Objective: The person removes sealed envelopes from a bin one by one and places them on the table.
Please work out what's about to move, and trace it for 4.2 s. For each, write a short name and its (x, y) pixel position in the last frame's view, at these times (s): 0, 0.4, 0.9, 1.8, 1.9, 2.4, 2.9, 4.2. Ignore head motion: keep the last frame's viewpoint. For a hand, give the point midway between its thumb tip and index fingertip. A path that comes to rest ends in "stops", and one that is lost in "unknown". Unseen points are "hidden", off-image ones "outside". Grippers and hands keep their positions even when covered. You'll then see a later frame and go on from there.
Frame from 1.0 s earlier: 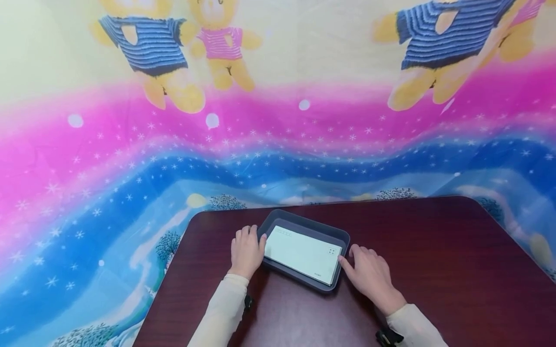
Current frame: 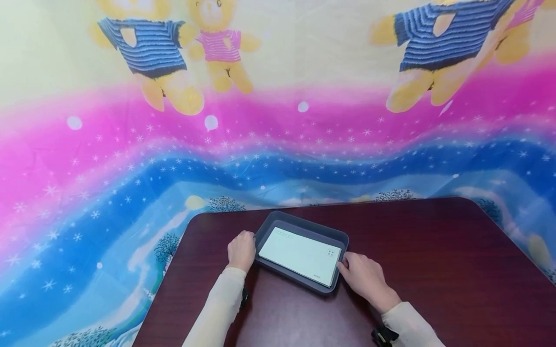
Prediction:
left hand: (257, 239) (256, 240) (256, 242) (259, 247) (260, 248) (260, 252) (259, 255) (261, 259)
right hand: (348, 269) (347, 269) (348, 264) (352, 258) (352, 258) (353, 255) (354, 252) (356, 250)

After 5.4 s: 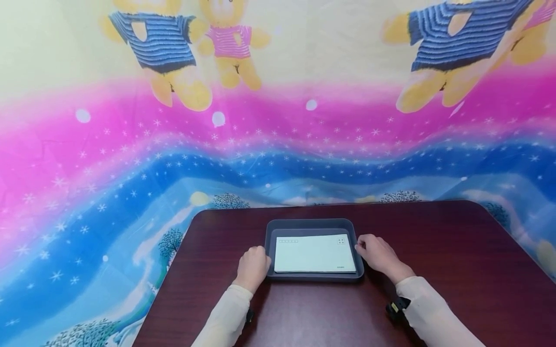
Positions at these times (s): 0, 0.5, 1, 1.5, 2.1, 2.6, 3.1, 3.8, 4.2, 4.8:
left hand: (266, 262) (266, 255) (265, 241) (269, 237) (274, 235) (271, 234) (270, 242) (269, 247) stops
right hand: (361, 252) (359, 251) (359, 239) (353, 236) (348, 237) (342, 240) (338, 239) (334, 238) (331, 238) (329, 242)

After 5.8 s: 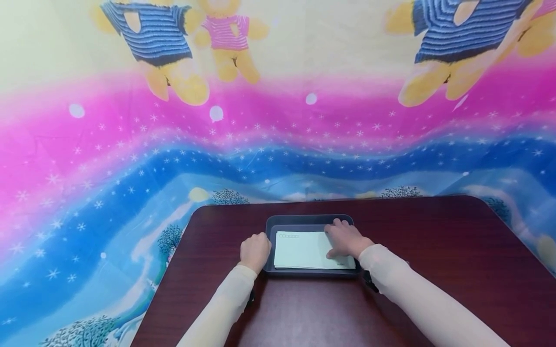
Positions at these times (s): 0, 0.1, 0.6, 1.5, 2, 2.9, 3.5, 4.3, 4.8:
pale green envelope: (314, 250) (313, 249) (314, 250) (315, 251) (313, 247) (315, 243) (319, 239) (330, 235) (336, 231)
right hand: (329, 245) (329, 245) (329, 241) (331, 239) (331, 236) (334, 232) (340, 228) (352, 223) (357, 221)

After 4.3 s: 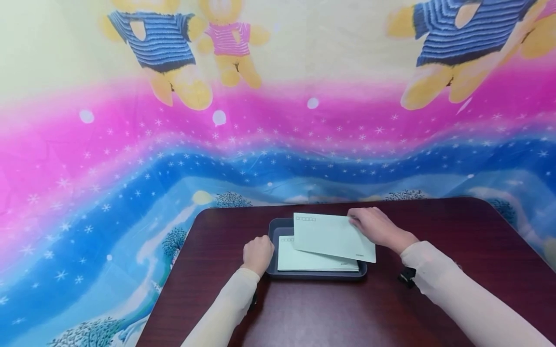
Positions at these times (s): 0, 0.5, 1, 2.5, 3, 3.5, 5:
pale green envelope: (333, 236) (338, 232) (344, 228) (372, 222) (381, 220) (391, 224) (397, 244)
right hand: (354, 224) (359, 222) (367, 219) (401, 216) (411, 217) (421, 224) (428, 256)

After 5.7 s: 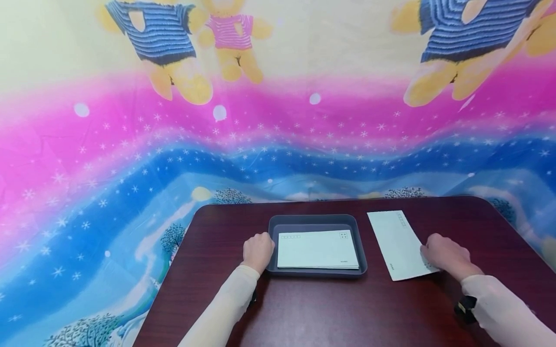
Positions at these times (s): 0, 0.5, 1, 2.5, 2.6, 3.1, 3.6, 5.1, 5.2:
right hand: (431, 253) (427, 259) (426, 264) (401, 242) (398, 240) (386, 236) (370, 237) (346, 236) (345, 237)

